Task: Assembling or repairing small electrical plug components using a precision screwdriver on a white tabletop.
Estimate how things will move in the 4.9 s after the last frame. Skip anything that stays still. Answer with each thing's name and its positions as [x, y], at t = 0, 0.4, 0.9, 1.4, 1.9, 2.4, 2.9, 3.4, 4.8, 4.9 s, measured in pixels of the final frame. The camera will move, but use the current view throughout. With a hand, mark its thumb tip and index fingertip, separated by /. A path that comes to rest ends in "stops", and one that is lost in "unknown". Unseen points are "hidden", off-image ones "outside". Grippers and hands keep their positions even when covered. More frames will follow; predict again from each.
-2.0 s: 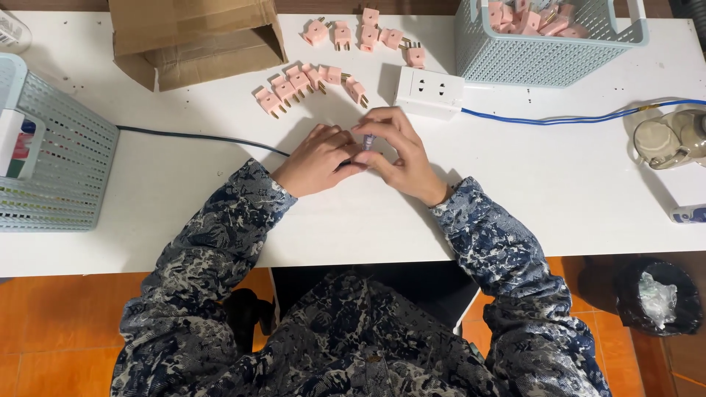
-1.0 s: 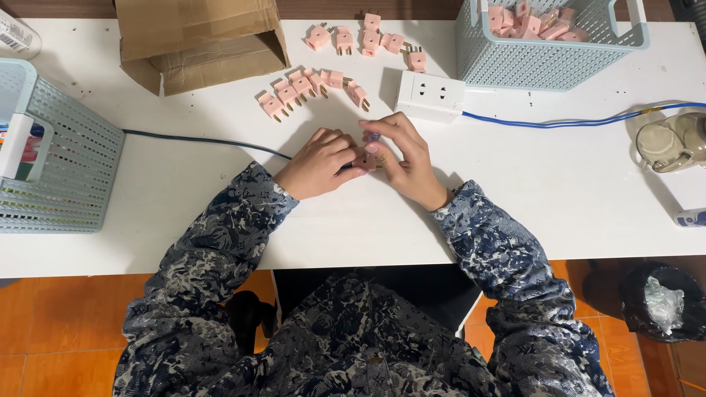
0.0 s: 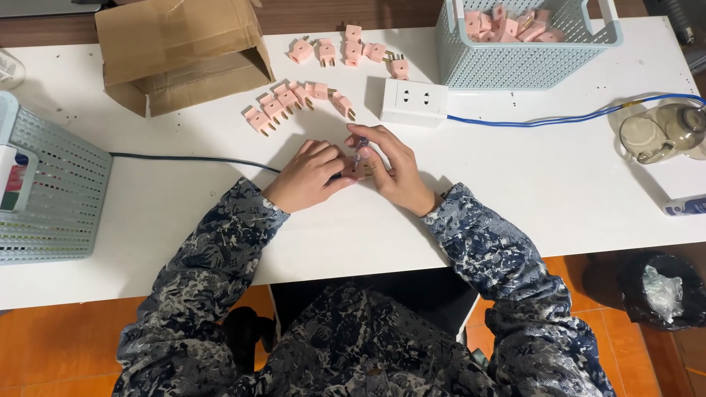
clear-handled precision screwdriver: [361, 149] [360, 146] [360, 146] [349, 136] [344, 134] [358, 137] [358, 138] [357, 139] stops
left hand: [352, 181]/[349, 169] [351, 181]/[348, 168] [349, 166]/[342, 158] [496, 354]/[507, 353] [533, 344]/[516, 340] [518, 327]/[490, 336] [310, 102]/[296, 111] [352, 177]/[340, 159] [352, 178]/[345, 161] [351, 178]/[347, 161]
right hand: [362, 148]/[351, 126] [363, 148]/[352, 128] [363, 147]/[352, 123] [353, 138]/[343, 116] [347, 137]/[336, 114] [361, 139]/[351, 117] [352, 143]/[348, 124] [361, 142]/[349, 123] [349, 152]/[343, 124] [351, 148]/[346, 121]

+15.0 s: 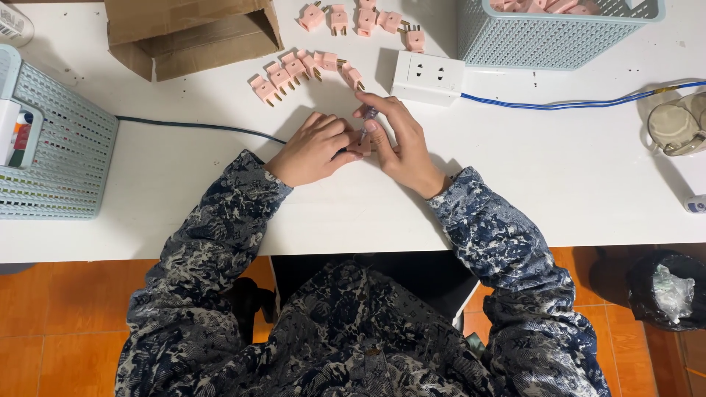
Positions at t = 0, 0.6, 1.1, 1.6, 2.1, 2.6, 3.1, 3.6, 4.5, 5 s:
clear-handled precision screwdriver: [368, 118] [364, 123] [366, 122] [368, 117] [405, 98] [399, 97] [390, 146] [385, 146] [379, 156] [369, 149]
pink plug body on blue cable: [360, 146] [358, 148] [360, 147] [360, 146] [357, 139] [353, 136] [309, 95] stops
left hand: [357, 158]/[355, 144] [360, 158]/[357, 142] [360, 158]/[357, 143] [358, 158]/[354, 145] [353, 141]/[353, 140] [347, 127]/[354, 119] [286, 82]/[299, 78] stops
right hand: [369, 122]/[358, 95] [354, 131]/[354, 99] [361, 128]/[356, 101] [368, 123]/[361, 92] [410, 105]/[400, 76] [384, 99]/[396, 62] [376, 143]/[359, 137] [376, 141]/[359, 134] [371, 153]/[347, 145] [367, 145]/[341, 126]

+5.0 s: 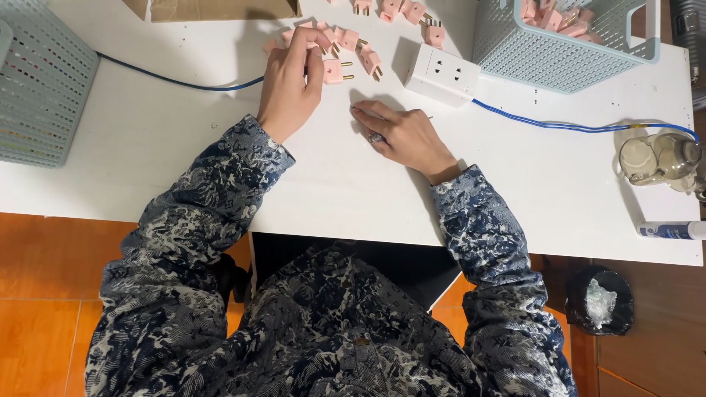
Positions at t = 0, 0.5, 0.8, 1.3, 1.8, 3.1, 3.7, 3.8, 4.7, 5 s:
clear-handled precision screwdriver: [378, 138] [398, 114] [393, 132] [390, 135] [389, 139] [415, 118] [411, 112] [410, 105] [418, 85] [406, 94]
pink plug body on blue cable: [333, 72] [338, 83] [358, 114] [363, 126] [364, 135] [365, 131] stops
pink plug cover: [332, 71] [337, 81] [358, 113] [363, 125] [364, 132] [387, 105] [386, 112] stops
left hand: [311, 51]/[324, 51] [322, 62]/[335, 58] [346, 95]/[358, 84] [354, 108]/[367, 98] [359, 144]/[366, 113] [355, 141]/[363, 91] [365, 140]/[366, 124] [366, 140]/[366, 125] [370, 142]/[370, 127] [371, 135]/[367, 127]
right hand: [377, 133]/[354, 110] [390, 100]/[377, 79] [362, 130]/[366, 103] [364, 141]/[370, 117] [367, 148]/[374, 127] [391, 119]/[396, 98] [392, 121]/[391, 98] [397, 117]/[394, 95] [420, 87]/[425, 53] [408, 96]/[407, 67]

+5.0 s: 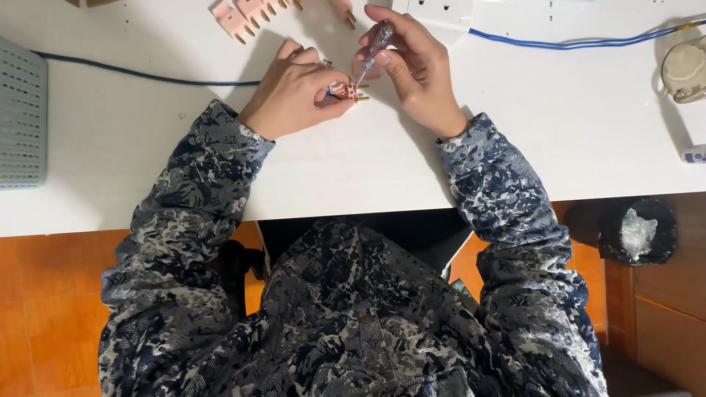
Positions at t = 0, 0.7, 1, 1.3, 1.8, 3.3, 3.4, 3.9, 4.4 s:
clear-handled precision screwdriver: [376, 49] [370, 53] [367, 58] [358, 69] [360, 68] [363, 65] [365, 60] [396, 34] [403, 21]
small pink inner retaining bar: [352, 92] [351, 91] [351, 93] [348, 93] [348, 95] [352, 94] [351, 94] [353, 87] [340, 62]
left hand: [352, 100]/[346, 92] [353, 101]/[342, 90] [354, 104]/[343, 90] [353, 102]/[331, 101] [352, 104]/[339, 92] [351, 100]/[335, 90] [352, 100]/[336, 89] [354, 99]/[349, 82] [342, 73]/[338, 61]
right hand: [379, 52]/[372, 13] [376, 56]/[363, 20] [374, 61]/[361, 21] [349, 79]/[344, 49] [353, 76]/[342, 39] [354, 80]/[346, 40] [364, 67]/[354, 32] [401, 34]/outside [414, 18]/outside

